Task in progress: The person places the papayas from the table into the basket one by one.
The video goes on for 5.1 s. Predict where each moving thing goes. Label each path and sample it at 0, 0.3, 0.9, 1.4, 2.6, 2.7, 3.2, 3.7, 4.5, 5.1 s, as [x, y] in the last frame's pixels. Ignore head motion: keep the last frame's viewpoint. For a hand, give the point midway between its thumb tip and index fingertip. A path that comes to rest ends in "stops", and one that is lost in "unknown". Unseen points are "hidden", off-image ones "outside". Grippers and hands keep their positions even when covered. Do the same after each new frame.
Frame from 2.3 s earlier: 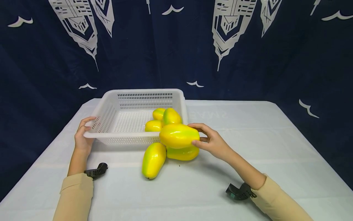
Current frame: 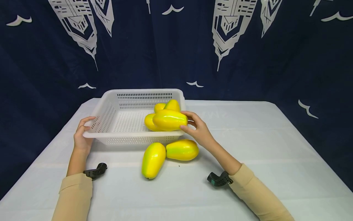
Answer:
yellow-green papaya: [170, 120] [168, 121] [158, 123] stops
right hand: [185, 119] [183, 122] [184, 123] [186, 128] [191, 141] [190, 142] [189, 145] [188, 147] stops

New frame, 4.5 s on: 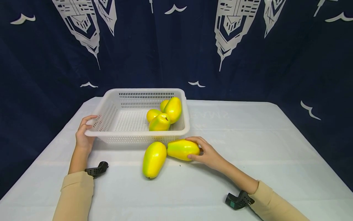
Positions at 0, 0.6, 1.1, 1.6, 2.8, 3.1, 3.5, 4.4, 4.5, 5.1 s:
yellow-green papaya: [184, 150] [181, 151] [180, 152] [178, 154] [176, 152] [176, 150] [177, 141] [182, 122] [182, 120] [179, 119]
right hand: [190, 148] [189, 148] [188, 149] [186, 151] [185, 150] [186, 147] [188, 138] [193, 119] [193, 118] [188, 116]

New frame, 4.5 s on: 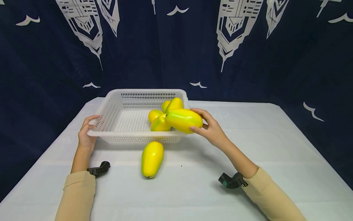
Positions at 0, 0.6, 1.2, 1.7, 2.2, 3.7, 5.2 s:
yellow-green papaya: [184, 121] [180, 120] [174, 119] [171, 120] [172, 120] [159, 122] [159, 122]
right hand: [194, 118] [190, 117] [184, 116] [182, 118] [185, 119] [179, 126] [178, 144]

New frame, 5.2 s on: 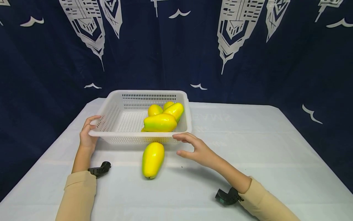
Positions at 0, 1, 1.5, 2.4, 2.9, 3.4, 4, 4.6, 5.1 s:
yellow-green papaya: [153, 160] [153, 160] [152, 161] [151, 165] [152, 170] [153, 172] [156, 172] [161, 169] [165, 167]
right hand: [179, 145] [161, 150] [154, 151] [153, 158] [158, 164] [160, 168] [165, 167] [169, 165] [173, 163]

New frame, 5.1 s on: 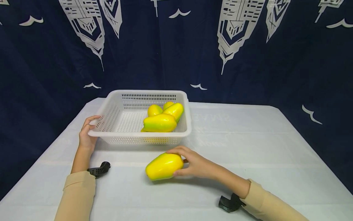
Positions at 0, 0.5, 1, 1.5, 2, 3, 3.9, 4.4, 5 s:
yellow-green papaya: [164, 167] [167, 164] [172, 155] [177, 144] [183, 132] [181, 122] [167, 123] stops
right hand: [173, 163] [177, 161] [183, 152] [190, 141] [195, 130] [191, 120] [184, 124] [187, 124] [194, 124]

